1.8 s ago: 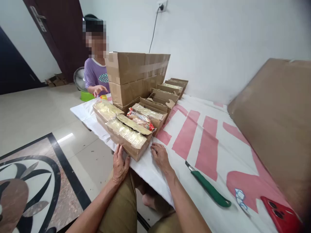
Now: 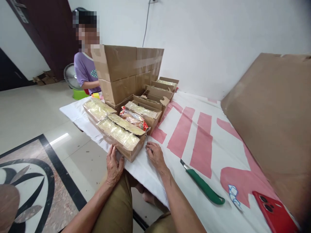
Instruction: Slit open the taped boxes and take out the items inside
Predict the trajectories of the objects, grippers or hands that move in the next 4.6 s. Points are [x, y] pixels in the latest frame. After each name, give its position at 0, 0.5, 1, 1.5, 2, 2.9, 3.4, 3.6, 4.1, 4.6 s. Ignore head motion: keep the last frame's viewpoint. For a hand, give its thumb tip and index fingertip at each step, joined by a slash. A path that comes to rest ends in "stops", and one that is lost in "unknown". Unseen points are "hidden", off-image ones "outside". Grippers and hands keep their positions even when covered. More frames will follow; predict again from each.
cardboard box with yellow tape and a raised flap: [121, 136] [121, 136] [123, 134] [133, 126] [134, 125] stops
cardboard box with yellow tape: [98, 111] [98, 111] [98, 111] [98, 111] [98, 111] [98, 111] [93, 119] [89, 127] [154, 163] [166, 167]
left hand: [121, 156]/[115, 146] [124, 158]/[110, 144] [129, 155]/[114, 138] [139, 144]/[125, 128] unknown
right hand: [148, 149]/[143, 147] [148, 149]/[144, 145] [150, 149]/[146, 141] [150, 148]/[150, 137] [150, 148]/[148, 139] [130, 147]/[127, 140] [102, 139]/[106, 124] [101, 151]/[105, 134] [166, 196]/[172, 180] [176, 199]/[181, 188]

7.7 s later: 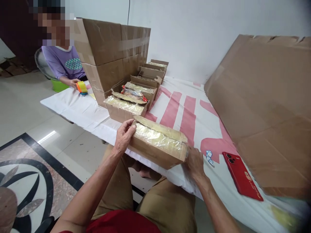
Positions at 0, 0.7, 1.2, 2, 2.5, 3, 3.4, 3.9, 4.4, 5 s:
cardboard box with yellow tape: [158, 142] [154, 141] [152, 142] [155, 142] [156, 143] [156, 145] [157, 145] [153, 143] [155, 140] [152, 140]
green utility knife: hidden [167, 138] [165, 138] [180, 145] [196, 150] [192, 159] [197, 173] stops
left hand: [135, 126]/[134, 121] [133, 131]/[136, 121] [133, 131]/[136, 121] [133, 132]/[135, 122] [132, 131]/[135, 121] [134, 134]/[133, 126] [134, 135]/[131, 131] [131, 140]/[126, 140] [129, 140]/[128, 142] [132, 141]/[130, 139]
right hand: [183, 151]/[180, 148] [171, 143]/[165, 139] [165, 140]/[169, 142] [184, 148]/[188, 152] [198, 153]/[205, 159] [193, 162]/[192, 159] [196, 153]/[192, 142] [183, 130]/[180, 128] [168, 123]/[165, 123] [148, 142]/[148, 138]

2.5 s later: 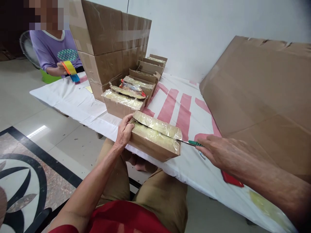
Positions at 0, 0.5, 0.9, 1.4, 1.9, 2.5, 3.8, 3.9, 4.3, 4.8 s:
cardboard box with yellow tape: [155, 137] [157, 138] [158, 138] [153, 135] [154, 133] [152, 133] [162, 128] [162, 128] [162, 128] [160, 131]
green utility knife: [193, 143] [188, 152] [195, 165] stops
white and green milk carton: hidden hidden hidden [148, 135] [148, 135] [147, 133] [167, 146] [167, 142] [167, 126] [104, 125]
left hand: [133, 125]/[135, 115] [134, 127]/[134, 120] [135, 128]/[131, 124] [133, 132]/[127, 134] [130, 133]/[128, 135] [133, 134]/[131, 132] [151, 155]/[148, 132] [152, 150]/[150, 129] [144, 139]/[142, 111] [94, 136]/[90, 122]
right hand: [195, 145]/[201, 151] [189, 154]/[187, 152] [192, 145]/[189, 136] [182, 124]/[178, 122] [168, 117]/[164, 117] [147, 136]/[147, 132] [173, 158]/[182, 128] [176, 154]/[184, 126] [178, 143]/[191, 114] [158, 143]/[158, 127]

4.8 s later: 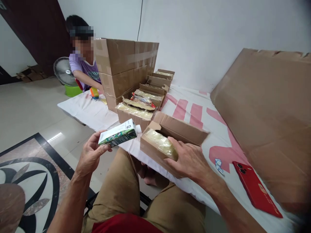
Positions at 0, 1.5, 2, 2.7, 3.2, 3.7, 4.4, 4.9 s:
cardboard box with yellow tape: [170, 142] [184, 144] stops
white and green milk carton: [118, 134] [128, 129] stops
small blue and white sticker: hidden hidden [141, 141] [140, 142] [177, 157] [225, 176] stops
left hand: [110, 144]/[106, 132] [121, 131]/[122, 123] [119, 133]/[121, 127] [120, 136]/[124, 134] [123, 138]/[124, 136] [136, 145]/[137, 143] [138, 145]/[138, 143] [148, 149]/[149, 145]
right hand: [168, 154]/[168, 137] [135, 140]/[136, 135] [143, 145]/[141, 142] [141, 144]/[138, 146] [218, 194]/[213, 196] [231, 179]/[224, 179] [239, 183]/[228, 178] [232, 184]/[221, 178]

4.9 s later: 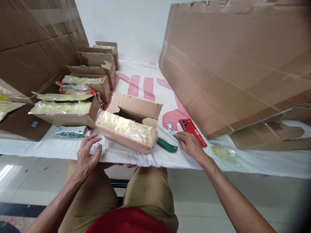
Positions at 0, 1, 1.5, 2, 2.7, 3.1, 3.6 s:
cardboard box with yellow tape: [129, 125] [132, 126] [105, 159] [44, 161] [43, 139] [51, 137] [59, 131]
left hand: [99, 145]/[100, 140] [111, 136]/[108, 126] [79, 168]/[72, 145] [17, 183]/[25, 170] [39, 171]/[22, 167] [57, 158]/[43, 158] [67, 152]/[51, 153]
right hand: [179, 138]/[172, 137] [148, 146]/[155, 129] unknown

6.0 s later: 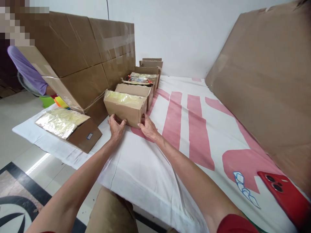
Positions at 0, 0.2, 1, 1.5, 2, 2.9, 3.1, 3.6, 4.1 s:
cardboard box with yellow tape and a small sticker: [68, 129] [68, 129] [68, 129] [105, 149] [167, 192] [166, 196] [162, 199] [158, 203] [165, 199]
green utility knife: [229, 206] [229, 206] [229, 206] [229, 206] hidden hidden [175, 183] [159, 168] [189, 180]
right hand: [138, 123]/[140, 113] [139, 124]/[142, 116] [107, 137]/[107, 125] [137, 139]/[134, 132] [217, 197]/[207, 176] unknown

